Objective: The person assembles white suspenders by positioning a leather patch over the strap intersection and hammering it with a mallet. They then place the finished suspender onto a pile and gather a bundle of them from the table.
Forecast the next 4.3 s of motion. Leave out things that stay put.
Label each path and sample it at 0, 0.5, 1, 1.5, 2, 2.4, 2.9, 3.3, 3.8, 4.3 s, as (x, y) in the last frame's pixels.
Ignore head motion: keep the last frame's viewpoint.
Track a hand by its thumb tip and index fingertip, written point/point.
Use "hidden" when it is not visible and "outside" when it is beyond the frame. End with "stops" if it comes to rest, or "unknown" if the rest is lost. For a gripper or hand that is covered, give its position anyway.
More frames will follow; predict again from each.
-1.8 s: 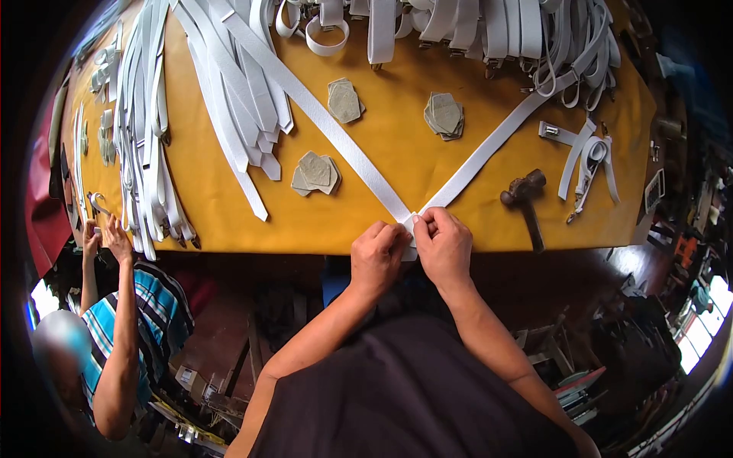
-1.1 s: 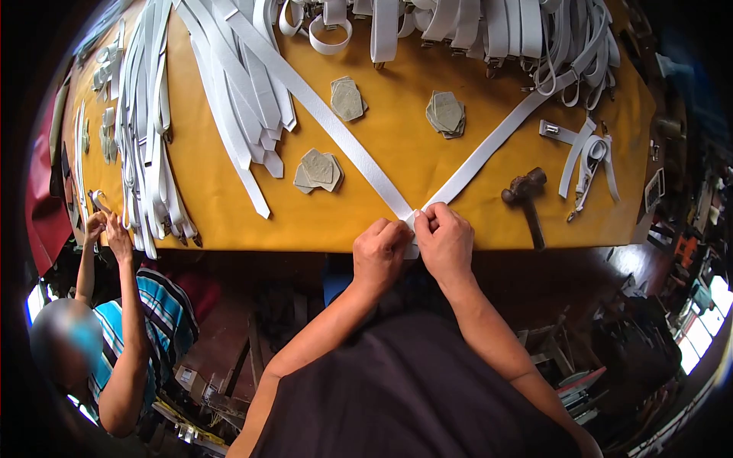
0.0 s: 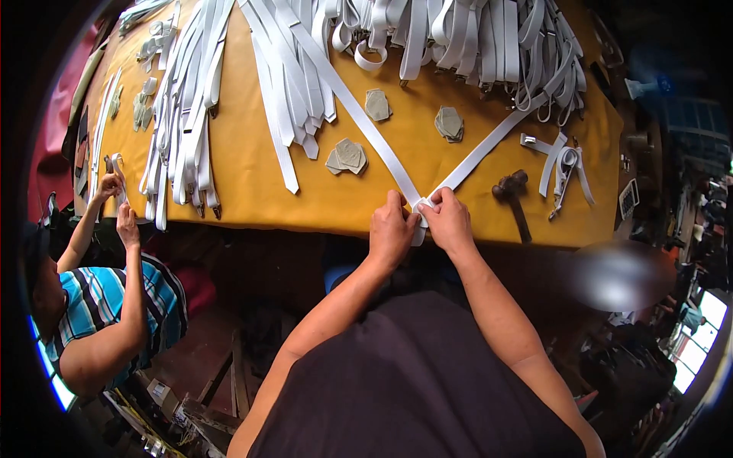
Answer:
white Y-shaped suspender: (417, 200) (418, 204) (420, 200) (426, 204) stops
left hand: (416, 215)/(402, 204) (398, 205)/(395, 196) (415, 218)/(415, 209) (418, 220)/(418, 210) (414, 214)/(414, 208) (413, 215)/(414, 208) (420, 229)/(427, 220) (420, 231)/(428, 220) (414, 232)/(425, 219) (404, 228)/(420, 216)
right hand: (421, 207)/(434, 202) (420, 205)/(433, 201) (421, 205)/(435, 204) (437, 223)/(439, 215) (436, 237)/(434, 224) (436, 238)/(434, 224) (436, 235)/(436, 223) (442, 235)/(442, 223) (438, 240)/(437, 229) (429, 242)/(424, 224)

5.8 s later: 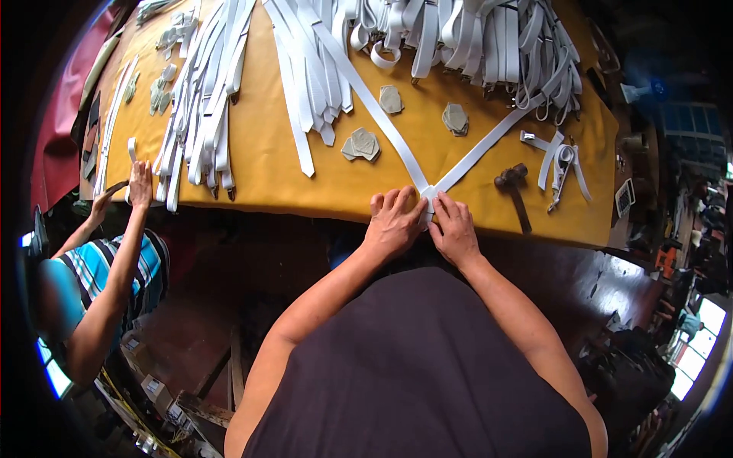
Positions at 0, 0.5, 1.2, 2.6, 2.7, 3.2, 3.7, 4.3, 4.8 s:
dark mallet: (514, 191) (514, 191) (514, 191) (460, 211) (461, 213) (456, 215) (453, 218) (457, 191) (456, 183)
right hand: (431, 225)/(435, 199) (437, 223)/(440, 199) (437, 224)/(438, 206) (463, 231)/(473, 229) (461, 234)/(471, 233) (459, 237)/(468, 234) (456, 236)/(465, 233) (460, 211)/(470, 212) (460, 209)/(470, 211)

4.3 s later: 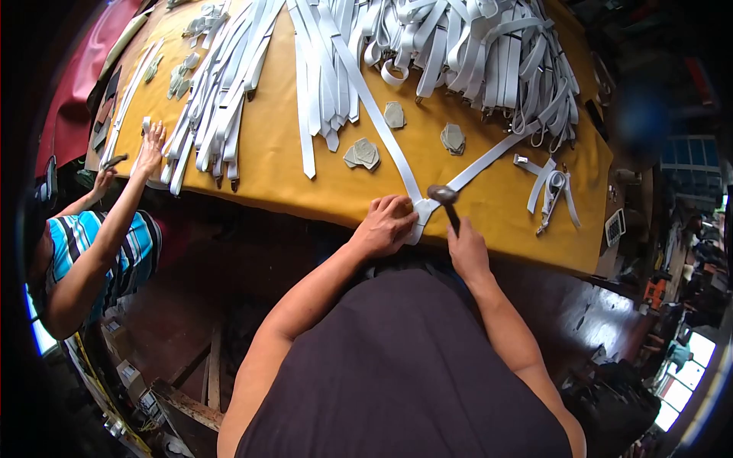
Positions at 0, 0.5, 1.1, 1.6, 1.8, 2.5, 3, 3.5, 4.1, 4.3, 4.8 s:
dark mallet: (448, 205) (448, 197) (444, 204) (433, 215) (429, 218) (430, 220) (431, 222) (444, 220) (442, 217) (437, 203) (432, 221)
left hand: (407, 233)/(418, 217) (407, 232)/(417, 214) (406, 238)/(417, 218) (401, 216)/(411, 206) (400, 212)/(408, 206) (400, 211)/(405, 209) (400, 213)/(404, 211) (401, 211)/(407, 209) (402, 214)/(408, 211) stops
right hand: (449, 224)/(459, 226) (449, 222)/(459, 224) (443, 226)/(453, 228) (436, 236)/(447, 237) (435, 239)/(445, 240) (436, 242)/(447, 243) (438, 249)/(448, 248) (450, 240)/(459, 242) (447, 239)/(456, 241) (450, 228)/(459, 229) (443, 245)/(452, 245)

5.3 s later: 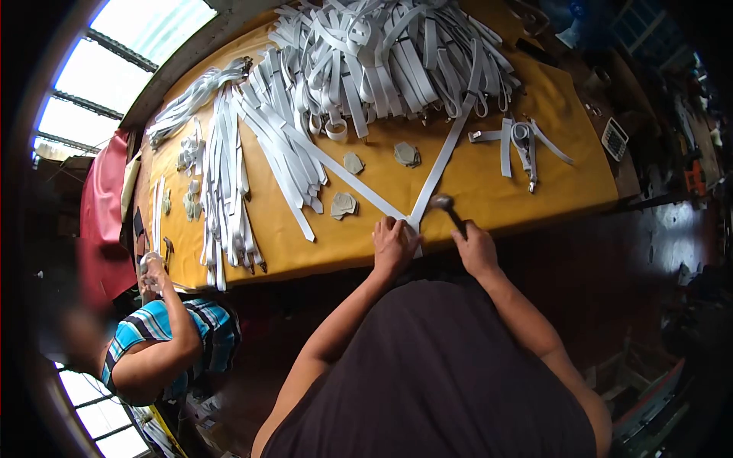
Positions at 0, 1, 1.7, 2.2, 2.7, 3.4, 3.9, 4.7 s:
white Y-shaped suspender: (410, 222) (393, 205) (390, 201) (414, 182) (440, 184) (561, 53) outside outside
dark mallet: (449, 211) (483, 182) stops
white leather patch: (412, 229) (396, 213) (395, 214) (424, 193) (450, 190) hidden hidden hidden
left hand: (415, 236)/(406, 225) (383, 214)/(388, 213) (388, 199)/(401, 211) (361, 203)/(384, 206) (352, 225)/(358, 224) (422, 236)/(420, 206) unknown
right hand: (453, 232)/(463, 231) (401, 229)/(402, 211) (403, 217)/(405, 222) (429, 198)/(428, 191) (449, 195)/(433, 198) unknown

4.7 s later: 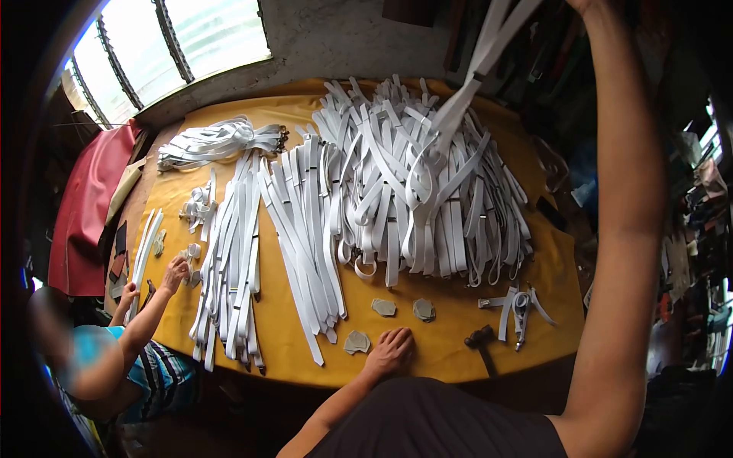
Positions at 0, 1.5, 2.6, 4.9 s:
white Y-shaped suspender: (464, 97) (430, 164) hidden hidden
bundle of white suspenders: (410, 195) (413, 203) (421, 183) hidden
left hand: (408, 352)/(410, 335) (416, 229)/(423, 198) (423, 181)/(435, 162) unknown
right hand: outside (420, 228)/(430, 222) (412, 213)/(435, 199) unknown

